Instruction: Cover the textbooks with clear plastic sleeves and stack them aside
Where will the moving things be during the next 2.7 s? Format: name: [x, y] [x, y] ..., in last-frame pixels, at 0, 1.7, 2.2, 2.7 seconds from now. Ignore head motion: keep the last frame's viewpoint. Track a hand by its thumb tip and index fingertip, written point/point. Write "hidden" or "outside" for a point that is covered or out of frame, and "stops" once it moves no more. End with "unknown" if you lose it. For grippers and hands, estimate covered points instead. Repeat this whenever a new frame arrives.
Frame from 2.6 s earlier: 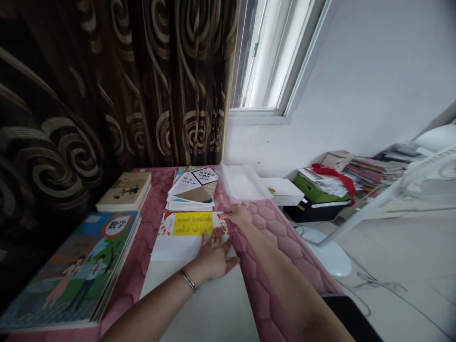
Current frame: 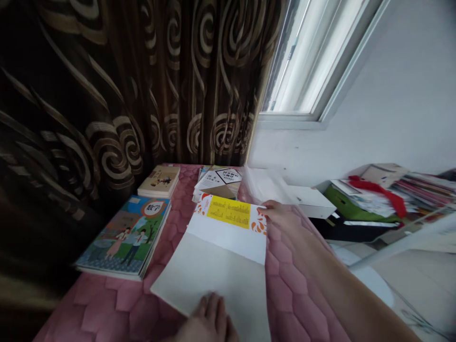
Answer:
yellow book with orange-patterned borders: [222, 252] [231, 245] [230, 244] [202, 241]
left hand: [225, 328]/[224, 320] [250, 295]/[241, 253] [252, 296]/[241, 254] [195, 237]/[208, 244]

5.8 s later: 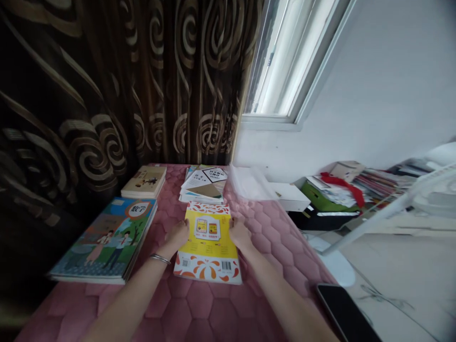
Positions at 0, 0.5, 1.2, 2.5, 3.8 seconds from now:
left hand: [189, 230]/[188, 225] [186, 227]/[186, 228] [186, 216]/[185, 220] [185, 217]/[185, 221] unknown

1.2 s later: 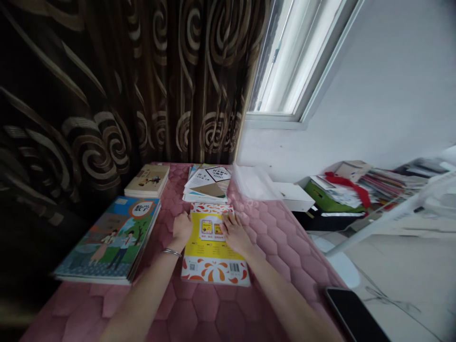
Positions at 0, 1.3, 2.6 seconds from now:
right hand: [221, 225]/[219, 216] [209, 229]/[214, 217] [233, 249]/[234, 236]

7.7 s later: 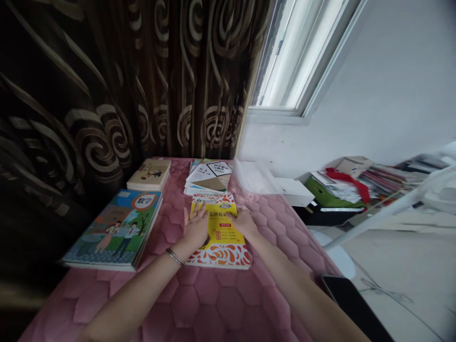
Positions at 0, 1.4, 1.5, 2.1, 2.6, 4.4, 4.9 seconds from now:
left hand: [204, 221]/[212, 211] [206, 263]/[209, 265] [205, 264]/[207, 266] [189, 261]/[200, 260] [203, 268]/[209, 263] [198, 262]/[209, 256] [175, 233]/[177, 226]
right hand: [226, 212]/[229, 214] [213, 265]/[214, 264] [217, 264]/[216, 265] [247, 264]/[244, 271] [228, 269]/[226, 265] [225, 201]/[229, 200] [251, 225]/[256, 232]

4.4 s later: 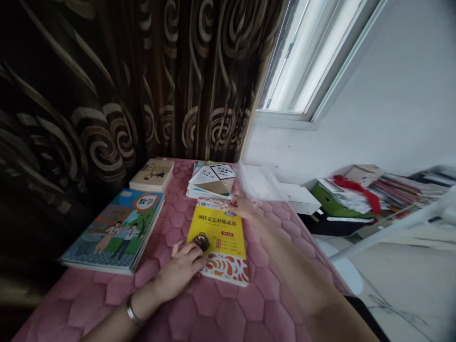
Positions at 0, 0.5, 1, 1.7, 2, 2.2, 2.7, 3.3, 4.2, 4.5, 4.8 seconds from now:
yellow book with orange-patterned borders: [217, 236] [220, 239] [220, 230] [221, 223] stops
left hand: [198, 268]/[210, 263] [175, 236]/[178, 229] [183, 216]/[184, 215] [190, 242]/[184, 226] [187, 240]/[184, 226] [186, 240]/[190, 228] [186, 240]/[189, 233] [208, 241]/[209, 243] [184, 240]/[191, 237] [183, 240]/[190, 236] [188, 244]/[193, 235]
right hand: [228, 205]/[232, 205] [254, 232]/[260, 240] [255, 236]/[255, 242] [262, 237]/[257, 245] [260, 237]/[258, 245] [260, 238]/[263, 251] [259, 239]/[263, 249] [214, 243]/[217, 245] [261, 246]/[257, 248] [263, 247]/[257, 247] [255, 249]/[255, 246]

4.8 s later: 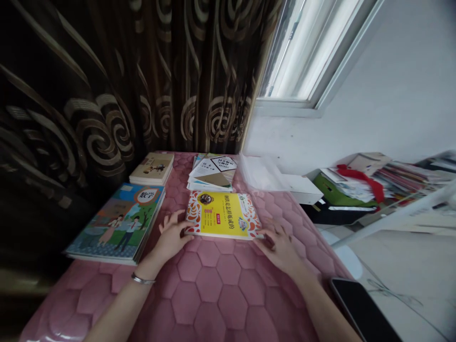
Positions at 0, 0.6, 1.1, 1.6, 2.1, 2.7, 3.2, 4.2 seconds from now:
yellow book with orange-patterned borders: [223, 215] [222, 213] [221, 214] [223, 214] [223, 215] [218, 241] [218, 232] [215, 224]
left hand: [189, 235]/[194, 226] [203, 233]/[205, 229] [185, 231]/[192, 228] [189, 232]/[191, 230] [192, 229]/[195, 224] [178, 218]/[185, 209] [190, 221]/[192, 207] [197, 254]/[205, 254]
right hand: [256, 238]/[256, 235] [225, 234]/[226, 231] [259, 235]/[250, 232] [252, 224]/[246, 216] [232, 194]/[232, 196] [244, 232]/[251, 242] [244, 233]/[242, 237] [237, 252]/[232, 249]

